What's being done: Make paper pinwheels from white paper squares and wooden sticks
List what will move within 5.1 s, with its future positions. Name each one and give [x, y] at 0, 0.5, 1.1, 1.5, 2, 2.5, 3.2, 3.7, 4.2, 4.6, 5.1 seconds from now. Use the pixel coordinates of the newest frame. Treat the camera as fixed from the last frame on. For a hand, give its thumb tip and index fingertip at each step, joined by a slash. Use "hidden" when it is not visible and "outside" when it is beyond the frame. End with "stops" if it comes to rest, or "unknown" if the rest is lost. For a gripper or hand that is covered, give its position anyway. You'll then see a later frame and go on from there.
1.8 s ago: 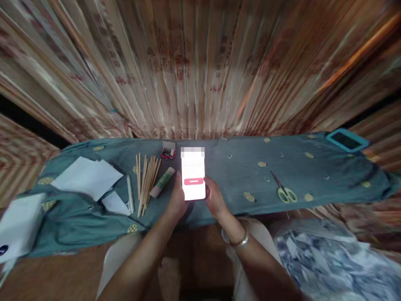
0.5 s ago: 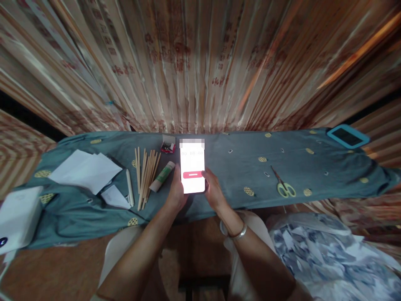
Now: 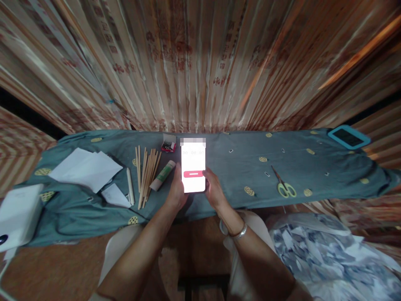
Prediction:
black smartphone: [194, 166] [193, 166] [182, 163] [184, 164] [199, 173] [253, 179] [318, 169] [317, 163] [318, 165] [320, 168] [320, 168]
left hand: [178, 163]/[194, 158] [179, 164]/[196, 161] [169, 161]/[186, 157] [173, 160]/[187, 158] [186, 166]/[199, 165] [207, 178]/[214, 181] [212, 187]/[212, 189] [214, 187]/[213, 189] [212, 190]/[213, 190] [193, 185]/[195, 181] [140, 174]/[140, 166]
right hand: [201, 171]/[194, 166] [200, 171]/[195, 164] [180, 189]/[200, 162] [181, 189]/[201, 163] [190, 192]/[212, 171] [261, 204]/[257, 191] [309, 174]/[329, 176] [305, 171]/[326, 172] unknown

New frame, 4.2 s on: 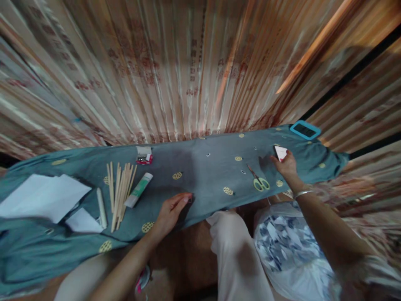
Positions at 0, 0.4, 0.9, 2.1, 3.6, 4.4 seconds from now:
white paper square: hidden hidden hidden [69, 197] [63, 187] [192, 196]
left hand: [188, 198]/[192, 198] [168, 196]/[172, 192] [110, 194]/[110, 185] [61, 208]/[66, 204] [44, 196]/[50, 191] [175, 194]/[181, 190]

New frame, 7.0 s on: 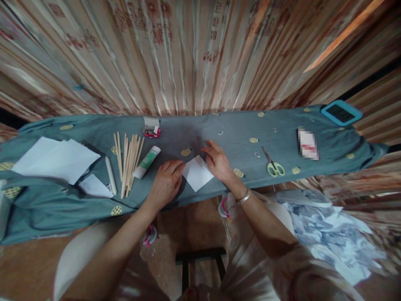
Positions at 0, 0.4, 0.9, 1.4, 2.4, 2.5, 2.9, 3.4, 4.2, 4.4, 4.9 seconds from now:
white paper square: [197, 173] [198, 173] [200, 162] [191, 156] [195, 173] [195, 174] [195, 174] [190, 176] stops
left hand: [180, 175]/[186, 167] [187, 185]/[193, 171] [187, 170]/[191, 169] [187, 162]/[187, 164] [187, 179]/[190, 180] [187, 180]/[190, 180] [190, 185]/[196, 177] [196, 207]/[199, 188] [196, 205]/[197, 185] stops
right hand: [209, 158]/[199, 151] [207, 164]/[197, 160] [213, 153]/[205, 148] [204, 164]/[196, 155] [205, 175]/[203, 177] [204, 174]/[202, 176] [199, 170]/[197, 172] stops

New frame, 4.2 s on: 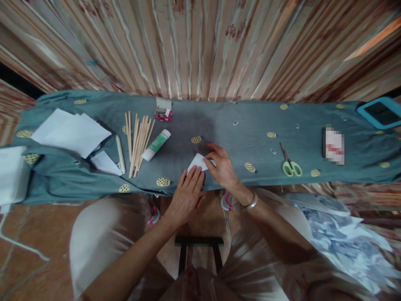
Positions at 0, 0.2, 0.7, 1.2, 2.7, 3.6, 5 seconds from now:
left hand: [201, 193]/[204, 174] [201, 193]/[204, 174] [200, 193]/[204, 174] [199, 193]/[205, 175] [198, 194]/[204, 175] [186, 198]/[193, 180] [194, 172]/[198, 170]
right hand: [205, 159]/[204, 161] [205, 159]/[204, 162] [205, 159]/[203, 160] [205, 159]/[203, 160] [214, 155]/[209, 155] [207, 161]/[205, 161] [216, 167]/[207, 165]

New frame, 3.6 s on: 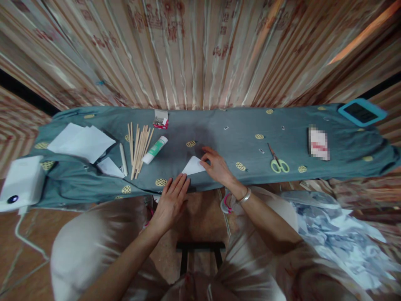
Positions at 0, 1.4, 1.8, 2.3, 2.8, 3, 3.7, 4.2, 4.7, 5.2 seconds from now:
left hand: [183, 197]/[189, 180] [189, 172]/[193, 170] [189, 177]/[192, 177] [191, 178]/[192, 167] [198, 194]/[204, 177] [198, 193]/[203, 176] [198, 193]/[201, 175] [186, 196]/[190, 179] [176, 202]/[181, 184] [186, 171]/[182, 157]
right hand: [201, 163]/[200, 163] [209, 167]/[200, 166] [209, 172]/[207, 174] [203, 167]/[203, 170] [203, 166]/[203, 168] [203, 165]/[203, 168] [202, 167]/[203, 166] [212, 167]/[211, 163] [217, 166]/[213, 164] [208, 168]/[205, 168]

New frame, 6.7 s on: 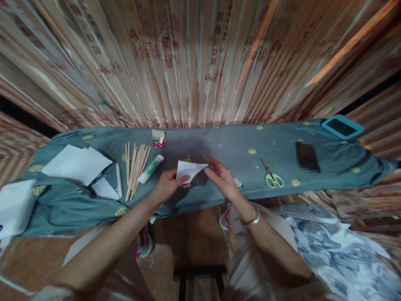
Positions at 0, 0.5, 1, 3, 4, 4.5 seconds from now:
white paper square: [189, 171] [192, 174] [190, 173] [192, 163] [188, 170] [185, 172]
left hand: [191, 177]/[189, 176] [190, 172]/[189, 172] [192, 172]/[190, 176] [195, 166]/[192, 169] [187, 170]/[186, 175] [184, 171]/[183, 175]
right hand: [204, 170]/[204, 163] [201, 166]/[203, 172] [204, 163]/[204, 165] unknown

